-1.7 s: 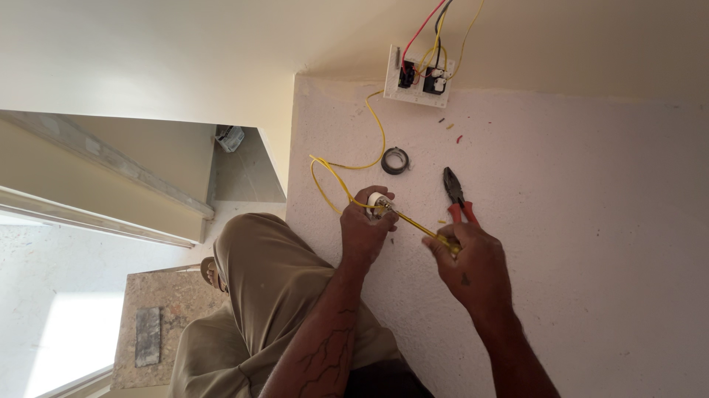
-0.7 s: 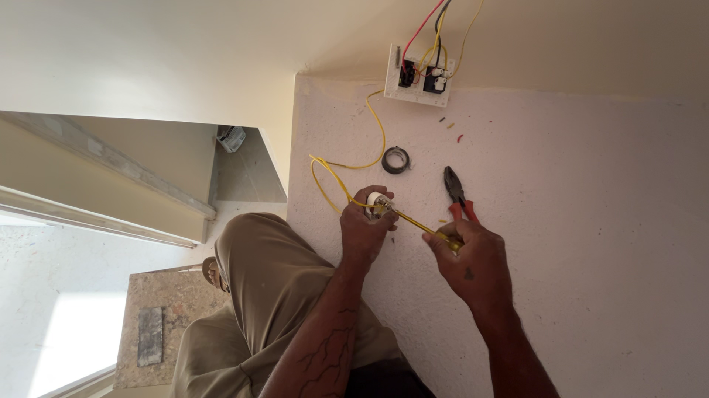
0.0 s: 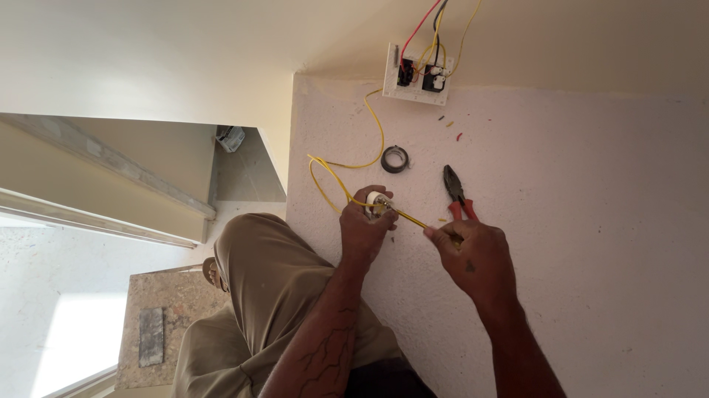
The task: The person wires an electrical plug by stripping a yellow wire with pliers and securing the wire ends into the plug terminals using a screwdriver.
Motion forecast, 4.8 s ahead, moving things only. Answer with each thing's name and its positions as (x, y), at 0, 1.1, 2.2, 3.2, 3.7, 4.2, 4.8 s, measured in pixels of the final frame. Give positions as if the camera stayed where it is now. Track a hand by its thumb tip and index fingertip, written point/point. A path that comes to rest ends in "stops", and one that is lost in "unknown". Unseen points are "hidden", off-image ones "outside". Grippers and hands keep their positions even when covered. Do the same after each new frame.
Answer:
yellow screwdriver: (424, 227) (429, 225) (438, 228) (440, 232) (434, 234) (429, 238) (422, 255)
white electrical plug: (378, 205) (380, 202) (389, 208) (394, 212) (391, 210) (387, 209) (405, 213)
yellow wire: (328, 168) (329, 167) (338, 169) (347, 168) (344, 168) (342, 168) (352, 162)
left hand: (394, 212)/(385, 190) (395, 212)/(387, 189) (390, 220)/(396, 195) (394, 221)/(402, 199) (389, 219)/(399, 196) (384, 215)/(394, 196) (401, 221)/(401, 192)
right hand: (428, 235)/(442, 241) (423, 230)/(440, 224) (431, 236)/(445, 234) (437, 243)/(452, 246) (432, 244)/(451, 247) (426, 243)/(434, 256) (425, 226)/(428, 210)

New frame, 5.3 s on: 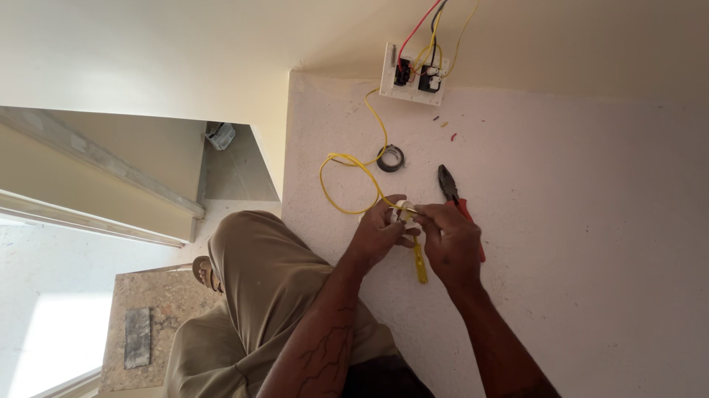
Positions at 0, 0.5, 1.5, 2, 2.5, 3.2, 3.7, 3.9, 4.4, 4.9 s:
white electrical plug: (404, 212) (393, 200) (378, 185) stops
yellow wire: (353, 161) (348, 158) (337, 148) stops
left hand: (404, 221)/(407, 196) (399, 210)/(390, 198) (408, 212)/(413, 208) (405, 205)/(401, 221) (411, 212)/(412, 212) (410, 211)/(410, 217) (408, 209)/(408, 216) (409, 209)/(408, 216) (410, 210)/(411, 215) (413, 214)/(413, 215)
right hand: (422, 215)/(421, 206) (435, 222)/(431, 207) (436, 217)/(422, 214) (430, 221)/(422, 213) (434, 218)/(428, 214) (435, 215)/(425, 218) (435, 219)/(427, 219) (433, 213)/(423, 225) (437, 210)/(425, 224) (443, 215)/(428, 221)

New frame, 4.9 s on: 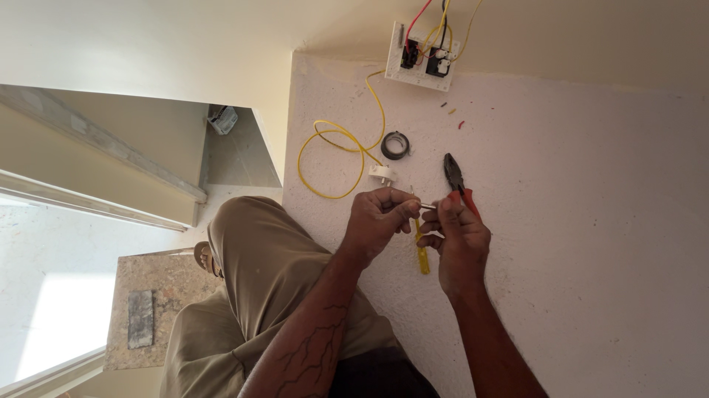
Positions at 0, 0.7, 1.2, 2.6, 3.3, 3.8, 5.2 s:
right hand: (446, 204)/(431, 211) (435, 208)/(427, 212) stops

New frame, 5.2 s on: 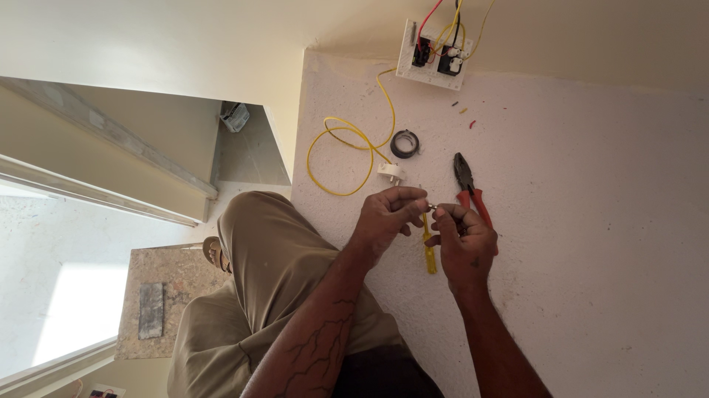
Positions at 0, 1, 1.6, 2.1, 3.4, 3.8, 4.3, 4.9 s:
yellow screwdriver: (428, 239) (428, 239) (428, 239) (428, 239) (427, 225) (435, 222) (430, 223) (429, 227)
small metal plug pin: (432, 207) (428, 209) (429, 211) (427, 214) (401, 193) (392, 187) (393, 186) (392, 193)
left hand: (421, 205)/(422, 199) (419, 208)/(419, 203) (419, 209)/(417, 205) (417, 212)/(418, 207) (395, 185)/(402, 190) (383, 179)/(388, 184) stops
right hand: (440, 209)/(436, 210) (446, 208)/(435, 214) (448, 210)/(435, 217) (437, 214)/(428, 219) (421, 231)/(445, 221) (434, 230)/(435, 229) (430, 235)/(437, 223) (429, 238)/(436, 230)

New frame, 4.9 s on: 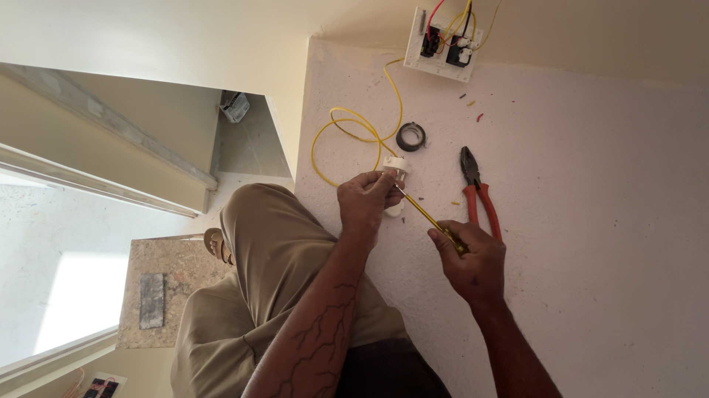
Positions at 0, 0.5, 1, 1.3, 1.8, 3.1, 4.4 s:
yellow screwdriver: (432, 221) (431, 227) (437, 213) (425, 170) (390, 155) (427, 207) (463, 201)
white electrical plug: (395, 165) (395, 165) (395, 165) (395, 165) (384, 164) (382, 185) (388, 186)
yellow wire: (356, 123) (356, 123) (356, 123) (356, 123) (342, 129) (338, 142) (337, 135)
small metal plug pin: (395, 186) (397, 191) (383, 193) (379, 201) (377, 201) hidden hidden
left hand: (391, 171)/(395, 176) (395, 175)/(401, 183) (377, 177)/(384, 178) (375, 188)/(385, 177) (363, 169)/(383, 178) (364, 166)/(382, 161) (369, 163)/(386, 175)
right hand: (432, 232)/(439, 224) (434, 235)/(437, 233) (442, 226)/(438, 237) (397, 181)/(412, 169) (390, 177)/(398, 154) (422, 213)/(435, 203) (458, 210)/(463, 205)

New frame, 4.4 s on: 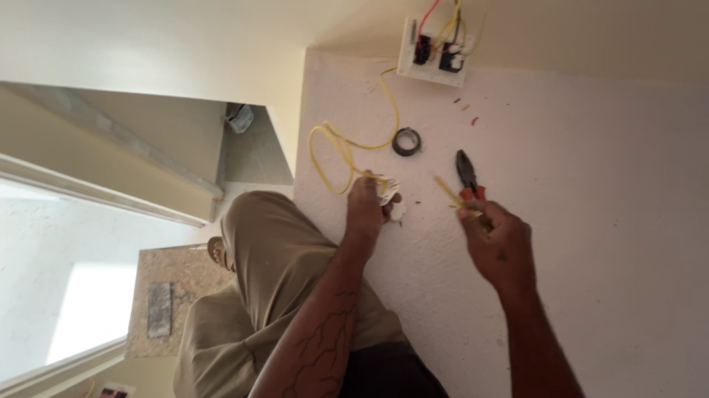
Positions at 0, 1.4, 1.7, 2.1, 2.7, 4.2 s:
yellow screwdriver: (462, 205) (421, 260) stops
white electrical plug: (387, 191) (402, 174) (407, 168) (412, 166) (420, 161) (405, 196)
yellow wire: (336, 143) (372, 113) (371, 116) (373, 108) (376, 107) (356, 129)
left hand: (368, 169)/(386, 181) (382, 179)/(386, 196) (380, 177)/(386, 194) (379, 177)/(385, 195) (381, 181)/(386, 200) (385, 178)/(404, 195)
right hand: (457, 214)/(463, 209) (392, 187)/(413, 158) (401, 183)/(421, 154) (402, 181)/(424, 151) (408, 179)/(426, 150) (413, 206)/(411, 213)

